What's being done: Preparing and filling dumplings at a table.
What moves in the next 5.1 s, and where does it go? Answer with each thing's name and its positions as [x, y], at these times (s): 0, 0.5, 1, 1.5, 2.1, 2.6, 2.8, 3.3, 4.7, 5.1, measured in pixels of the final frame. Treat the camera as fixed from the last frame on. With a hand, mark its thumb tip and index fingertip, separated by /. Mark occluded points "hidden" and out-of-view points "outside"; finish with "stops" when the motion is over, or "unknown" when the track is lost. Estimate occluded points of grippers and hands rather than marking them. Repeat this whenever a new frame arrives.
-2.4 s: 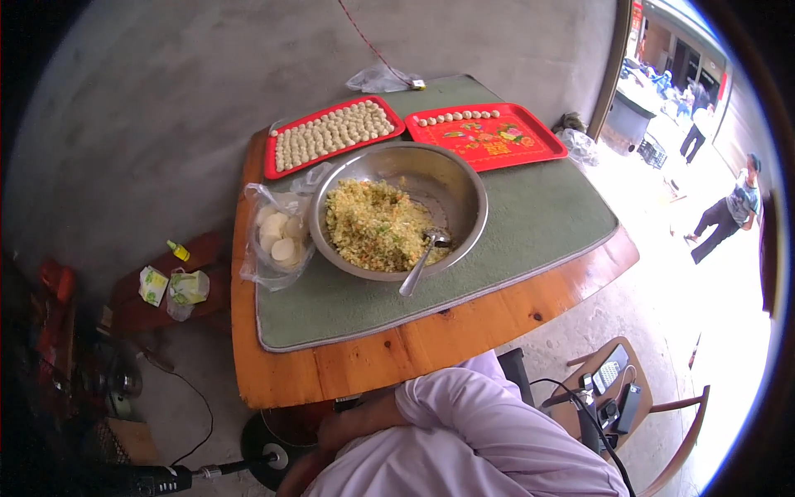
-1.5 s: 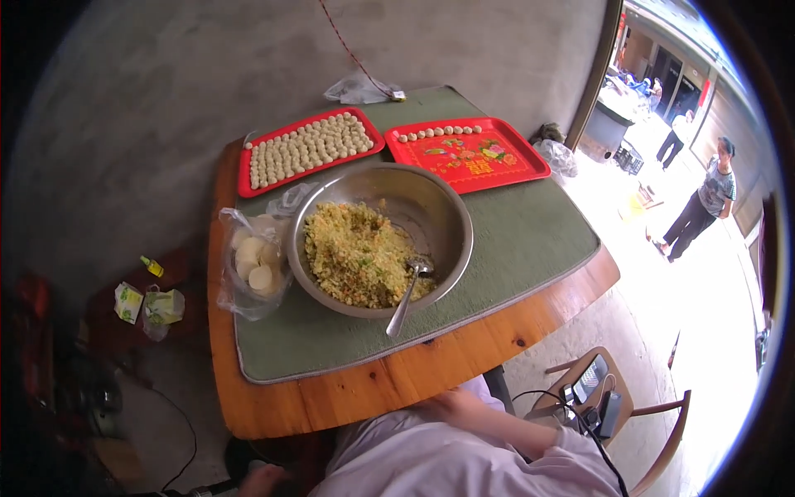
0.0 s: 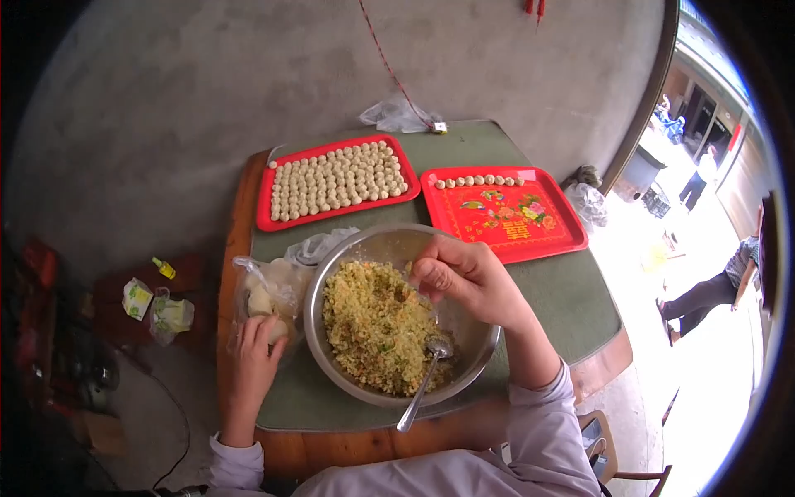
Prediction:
round dumpling wrapper: [277, 329] [273, 329] [270, 333] [242, 312] [394, 281] [390, 306] [379, 293] stops
left hand: [281, 343]/[274, 320] [277, 342]/[268, 335] [265, 335]/[265, 336] [228, 310]/[234, 308] [364, 279]/[359, 262] [378, 287]/[374, 285] [366, 281]/[363, 278] [368, 284]/[367, 284] [367, 280]/[368, 285] [370, 281]/[373, 282]
right hand: [420, 268]/[419, 277] [412, 291]/[414, 292] [405, 301]/[411, 300] [399, 304]/[401, 301] [416, 259]/[390, 256] [395, 284]/[384, 267] [393, 291]/[385, 281] [389, 295]/[389, 292] [390, 292]/[398, 287] [392, 294]/[399, 286]

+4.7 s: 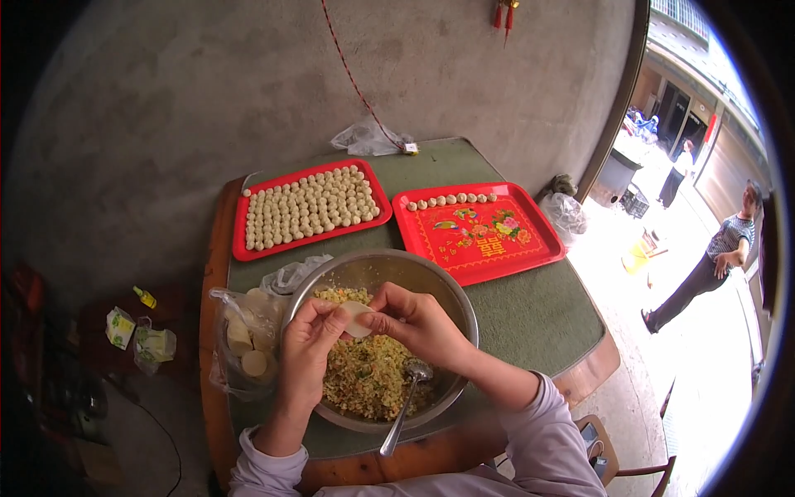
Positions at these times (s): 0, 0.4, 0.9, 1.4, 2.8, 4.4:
round dumpling wrapper: [356, 319] [357, 319] [354, 322] [353, 320] [364, 307] [290, 350]
metal spoon: [406, 403] [406, 403] [406, 403] [406, 403] [406, 403] [439, 360]
left hand: [341, 310]/[343, 314] [344, 310]/[348, 311] [343, 313]/[346, 312] [338, 310]/[339, 310] [352, 313]/[352, 308] [281, 346]/[291, 336]
right hand: [366, 320]/[374, 314] [368, 322]/[374, 313] [366, 323]/[372, 312] [366, 320]/[371, 312] [367, 326]/[373, 312] [440, 354]/[453, 345]

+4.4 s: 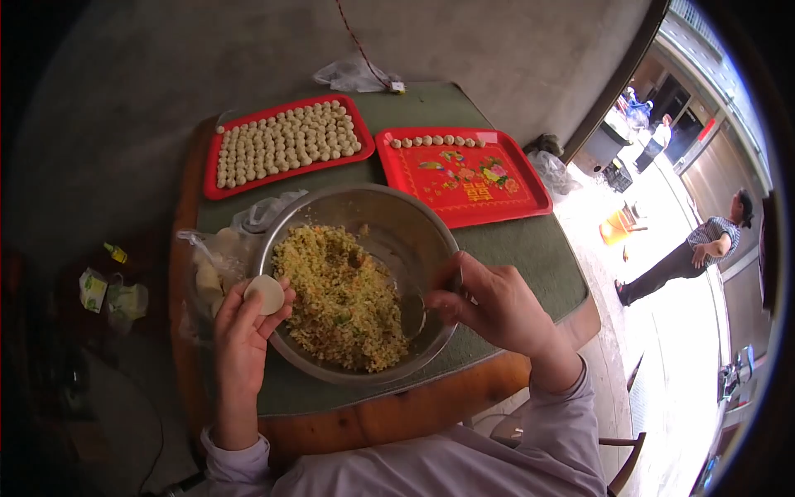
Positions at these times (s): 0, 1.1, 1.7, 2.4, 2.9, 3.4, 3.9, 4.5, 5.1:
round dumpling wrapper: [265, 294] [273, 295] [308, 302] [347, 300] [357, 295] [354, 295] [356, 294] [352, 298] [350, 300]
metal spoon: [429, 307] [423, 298] [442, 281] [411, 305] [423, 312] [419, 313] [424, 313] [463, 275] [418, 349]
left hand: [255, 290]/[266, 279] [263, 292]/[273, 282] [296, 308]/[310, 283] [330, 293]/[353, 288] [338, 286]/[361, 279] [339, 289]/[359, 275] [341, 290]/[364, 277] [338, 297]/[361, 281] [343, 307]/[355, 277]
right hand: [432, 300]/[445, 291] [430, 286]/[432, 283] [477, 259]/[463, 264] [435, 333]/[436, 320] [443, 342]/[440, 329] [447, 351]/[439, 338] [451, 350]/[447, 338] [509, 298]/[498, 288] [445, 388]/[426, 375]

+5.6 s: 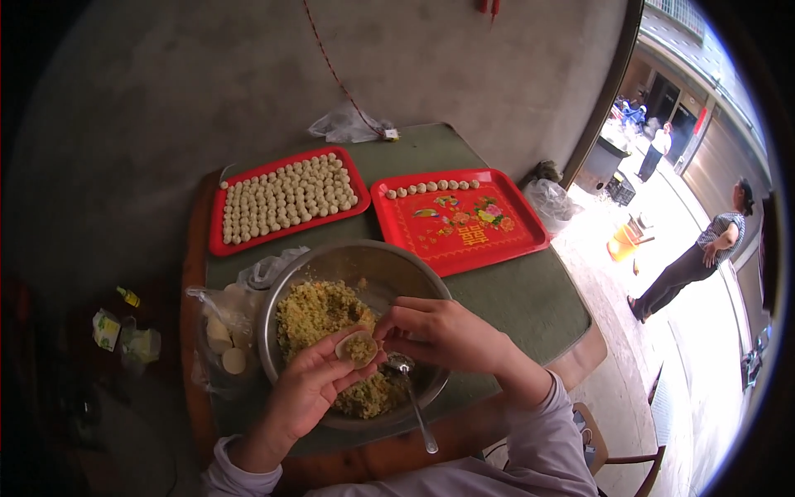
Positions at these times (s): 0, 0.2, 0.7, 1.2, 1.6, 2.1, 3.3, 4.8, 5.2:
round dumpling wrapper: [358, 349] [354, 348] [360, 351] [361, 351] [362, 352] [365, 351] [361, 353] [359, 353] [338, 348]
left hand: [350, 358]/[363, 328] [348, 356]/[362, 327] [356, 356]/[371, 330] [358, 358]/[372, 330] [355, 353]/[372, 331] [356, 346]/[373, 329] [354, 349]/[369, 331] [352, 355]/[366, 331] [331, 354]/[343, 330]

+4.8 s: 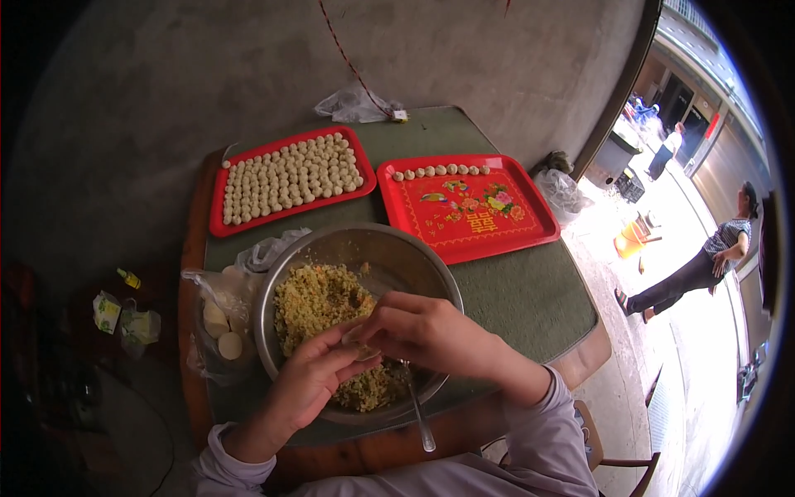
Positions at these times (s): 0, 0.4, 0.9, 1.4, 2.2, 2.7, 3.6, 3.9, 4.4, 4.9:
round dumpling wrapper: [360, 344] [339, 338] [364, 346] [360, 344] [360, 342] [354, 342] [357, 346] [359, 351] stops
left hand: [354, 346]/[369, 320] [332, 344]/[345, 319] [356, 345]/[371, 322] [351, 343]/[366, 322] [360, 350]/[370, 323] [355, 349]/[362, 321] [345, 336]/[363, 326] [349, 340]/[363, 329] [354, 343]/[370, 341] [349, 340]/[366, 339]
right hand: [381, 345]/[373, 332] [382, 332]/[378, 325] [382, 347]/[380, 334] [385, 341]/[378, 331] [394, 319]/[394, 312] [375, 324]/[375, 316] [373, 344]/[372, 334] [369, 343]/[367, 328] [371, 346]/[372, 336] [370, 351]/[374, 338]

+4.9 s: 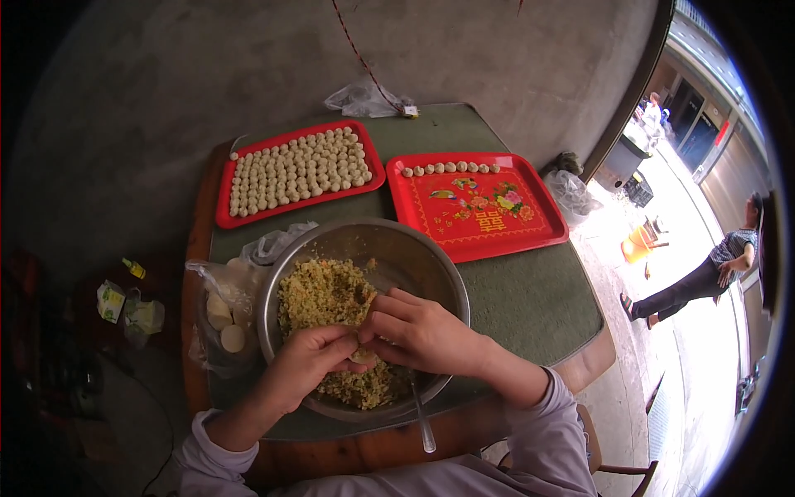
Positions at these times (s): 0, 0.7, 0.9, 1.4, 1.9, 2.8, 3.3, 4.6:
round dumpling wrapper: [361, 350] [362, 337] [359, 340] [359, 344] [357, 340] [363, 343] [361, 334] [359, 334]
left hand: [353, 336]/[370, 335] [353, 333]/[371, 328] [349, 332]/[366, 328] [352, 338]/[366, 331] [355, 333]/[372, 331] [353, 338]/[368, 328] [349, 327]/[368, 319] [347, 334]/[363, 320]

